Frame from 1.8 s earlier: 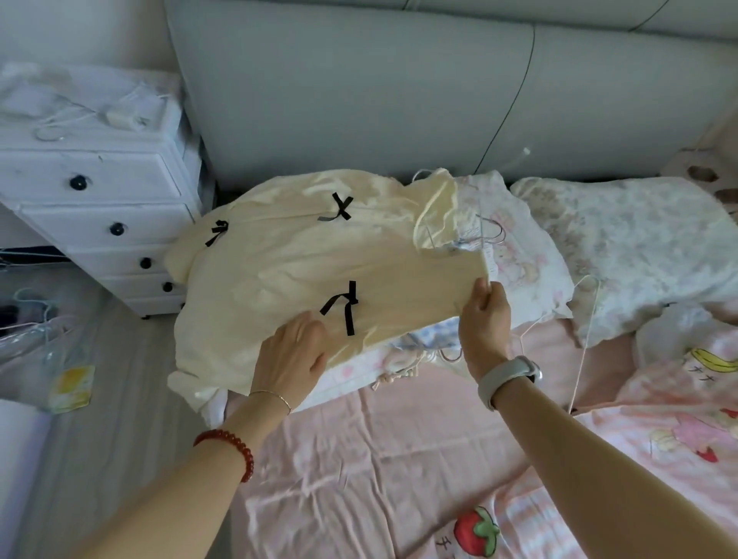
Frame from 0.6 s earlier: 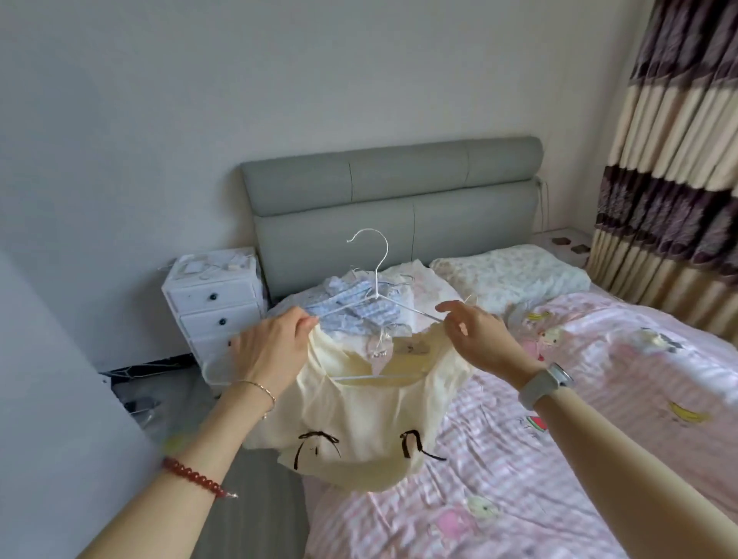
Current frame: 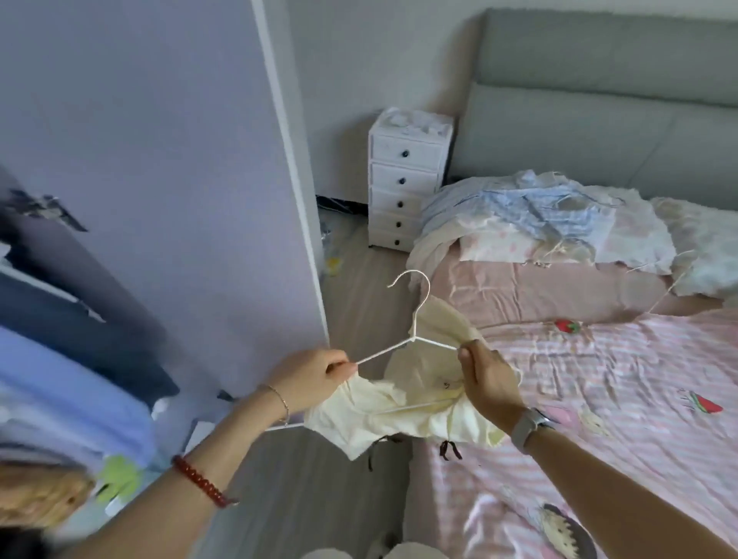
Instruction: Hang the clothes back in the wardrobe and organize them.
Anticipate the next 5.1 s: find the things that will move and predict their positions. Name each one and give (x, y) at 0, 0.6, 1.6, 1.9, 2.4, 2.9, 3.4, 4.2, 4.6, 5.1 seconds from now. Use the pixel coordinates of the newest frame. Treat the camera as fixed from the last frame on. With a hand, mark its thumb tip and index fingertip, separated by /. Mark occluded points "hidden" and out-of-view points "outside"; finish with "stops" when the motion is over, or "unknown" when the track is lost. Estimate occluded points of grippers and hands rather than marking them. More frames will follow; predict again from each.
cream dress with black bows on hanger: (409, 403) outside outside outside outside outside outside outside outside hidden
left hand: (353, 363)/(333, 380) outside unknown
right hand: (460, 347)/(461, 361) outside unknown

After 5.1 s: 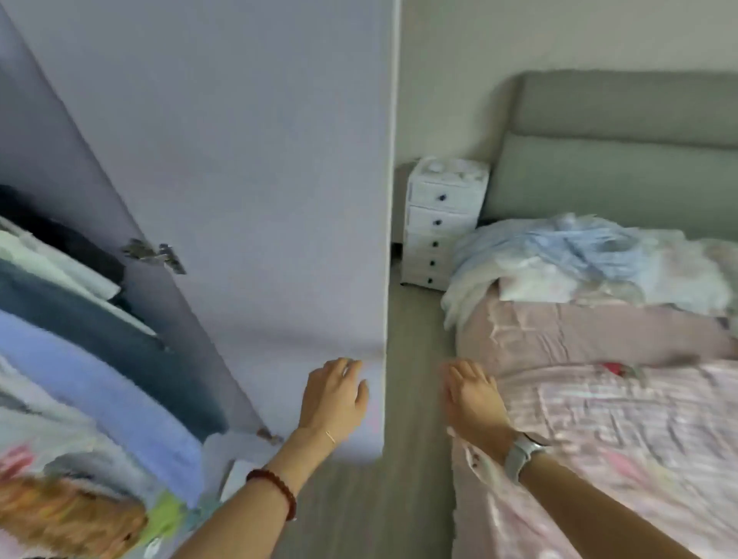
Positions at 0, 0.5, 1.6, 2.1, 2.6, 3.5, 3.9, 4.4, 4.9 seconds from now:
blue gingham dress on pink hanger: (553, 248) (553, 248) (541, 239) (564, 211) (559, 217) (554, 230) (576, 201) (595, 160) (621, 248)
left hand: (361, 382)/(357, 381) (565, 319)/(562, 314) (544, 262)/(544, 250) (553, 212)/(551, 202) (559, 209)/(560, 196) (556, 237)/(558, 231) (568, 207)/(568, 186) (605, 103)/(590, 82) (637, 139)/(588, 168)
right hand: (443, 387)/(437, 386) (671, 376)/(660, 374) (607, 259)/(612, 269) (631, 213)/(629, 220) (627, 237)/(631, 232) (632, 259)/(638, 266) (637, 211)/(634, 209) (681, 122)/(676, 121) outside

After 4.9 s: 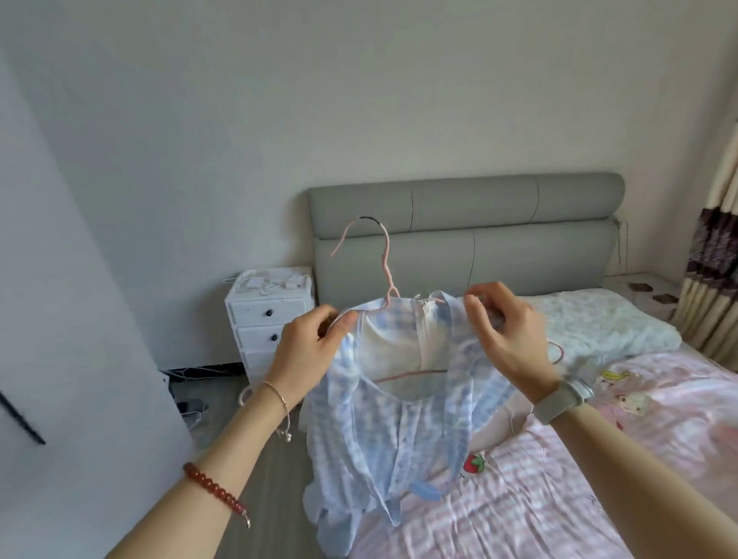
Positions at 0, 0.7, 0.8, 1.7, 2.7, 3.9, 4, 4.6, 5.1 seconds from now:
blue gingham dress on pink hanger: (392, 426) outside outside hidden hidden hidden hidden hidden hidden
left hand: (359, 310)/(331, 339) outside outside unknown
right hand: (471, 297)/(465, 299) outside outside unknown

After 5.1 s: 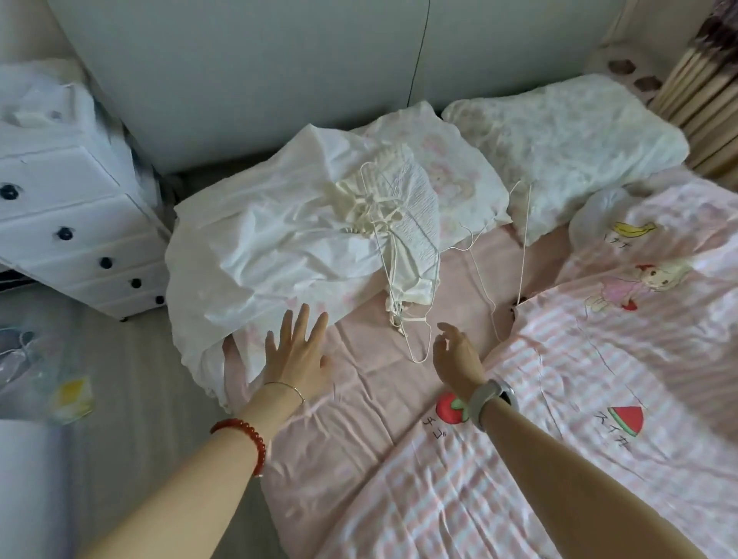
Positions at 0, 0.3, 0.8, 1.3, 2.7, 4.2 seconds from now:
white strappy dress on wire hanger: (300, 236) (307, 232) (311, 196) (399, 241) hidden hidden
left hand: (322, 348)/(321, 306) (319, 340)/(311, 302) (326, 269)/(325, 243) outside unknown
right hand: (441, 338)/(438, 324) (420, 306)/(423, 301) (509, 224)/(492, 227) outside unknown

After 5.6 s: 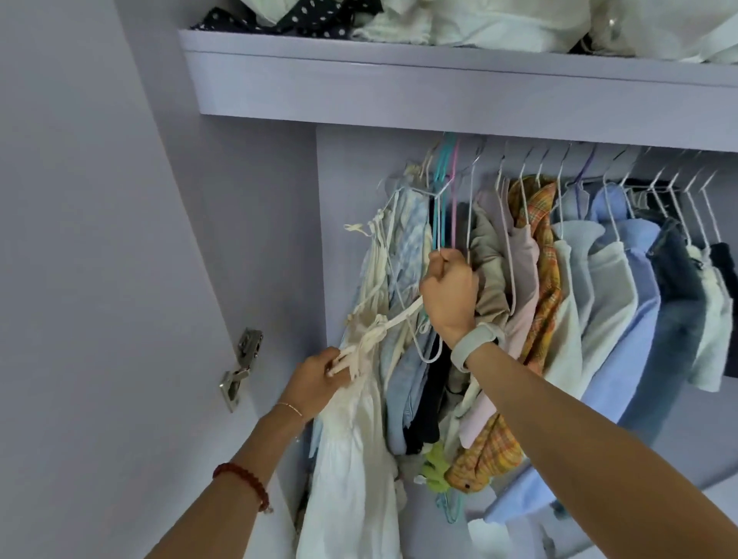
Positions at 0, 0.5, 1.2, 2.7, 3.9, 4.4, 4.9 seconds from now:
cream dress with black bows on hanger: (379, 349) (379, 349) (379, 349) (396, 337) (365, 286) (373, 279) (350, 282)
blue gingham dress on pink hanger: (406, 259) (406, 259) (406, 259) (406, 259) (345, 288) (355, 330) (329, 330)
white strappy dress on wire hanger: (352, 438) (331, 428) (330, 393) (341, 366) (330, 375) (334, 373) (319, 383)
blue denim garment on teal hanger: (404, 398) (404, 398) (404, 398) (404, 398) (404, 398) (412, 371) (398, 367)
black garment on pink hanger: (429, 403) (429, 403) (429, 403) (429, 403) (429, 403) (429, 390) (421, 388)
left hand: (346, 372)/(341, 376) (312, 361)/(308, 382) (320, 275)/(319, 304) (382, 228)/(371, 221) (344, 228)/(345, 217) (346, 244)/(335, 194) (312, 236)/(308, 195)
right hand: (441, 255)/(431, 262) (384, 249)/(378, 259) (382, 200)/(385, 205) (421, 258)/(416, 231) (376, 244)/(367, 229) (437, 270)/(454, 232) (414, 285)/(424, 258)

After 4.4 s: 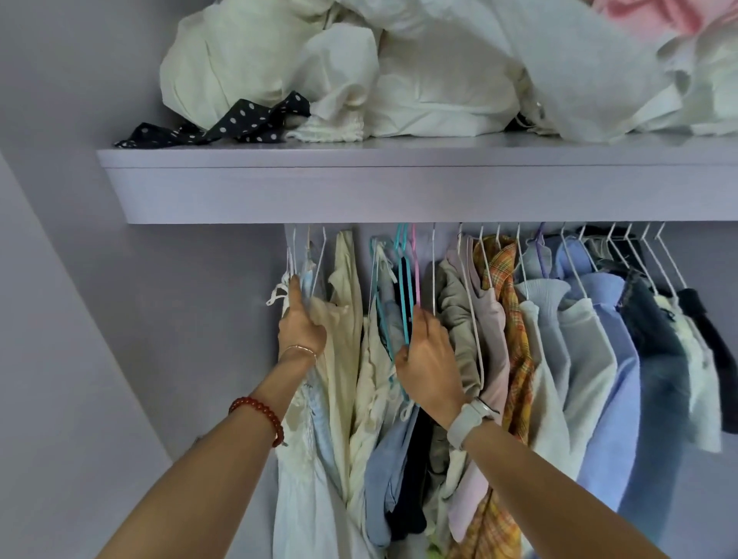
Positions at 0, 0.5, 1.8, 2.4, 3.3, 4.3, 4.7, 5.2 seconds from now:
cream dress with black bows on hanger: (339, 357) (314, 364) (316, 407) (313, 323) stops
blue gingham dress on pink hanger: (322, 421) (293, 424) (304, 441) (289, 292) stops
white strappy dress on wire hanger: (302, 473) (285, 489) (290, 481) (296, 428) stops
cream garment with brown trim on teal hanger: (371, 386) (371, 386) (324, 338) (333, 344) stops
blue denim garment on teal hanger: (386, 467) (375, 459) (379, 408) (379, 437) (368, 435) (390, 419) stops
black garment on pink hanger: (413, 478) (405, 475) (403, 455) (406, 441) (398, 457) (413, 391) stops
olive garment on white hanger: (423, 322) (423, 322) (423, 322) (451, 363) (433, 437) (610, 330) stops
beige garment on white hanger: (459, 328) (459, 328) (459, 328) (458, 333) (432, 341) (452, 335) (452, 336) (447, 316)
pale pink top on hanger: (492, 352) (492, 352) (492, 352) (486, 451) (479, 358) (493, 437) (476, 431) (462, 423)
orange plaid shirt on hanger: (517, 357) (517, 357) (517, 357) (517, 357) (517, 357) (522, 400) (512, 399) (491, 398)
white top with pink print on hanger: (544, 392) (544, 392) (544, 392) (544, 392) (544, 392) (544, 392) (544, 392) (534, 441)
grey turtleneck on purple hanger: (551, 328) (551, 328) (551, 328) (551, 328) (551, 328) (551, 328) (551, 328) (519, 329)
off-white sweater on hanger: (587, 369) (587, 369) (587, 369) (587, 369) (587, 369) (587, 369) (587, 369) (580, 426)
left hand: (306, 325)/(292, 273) (268, 321)/(264, 277) (282, 314)/(263, 276) (420, 313)/(395, 293) (396, 316)/(407, 331) (520, 322)/(494, 304) (475, 331)/(455, 308) (521, 295)/(466, 269)
right hand: (404, 346)/(417, 303) (382, 362)/(391, 331) (401, 343)/(407, 306) (459, 341)/(468, 310) (425, 352)/(425, 323) (609, 343)/(604, 334) (585, 368)/(583, 358) (539, 343)/(517, 321)

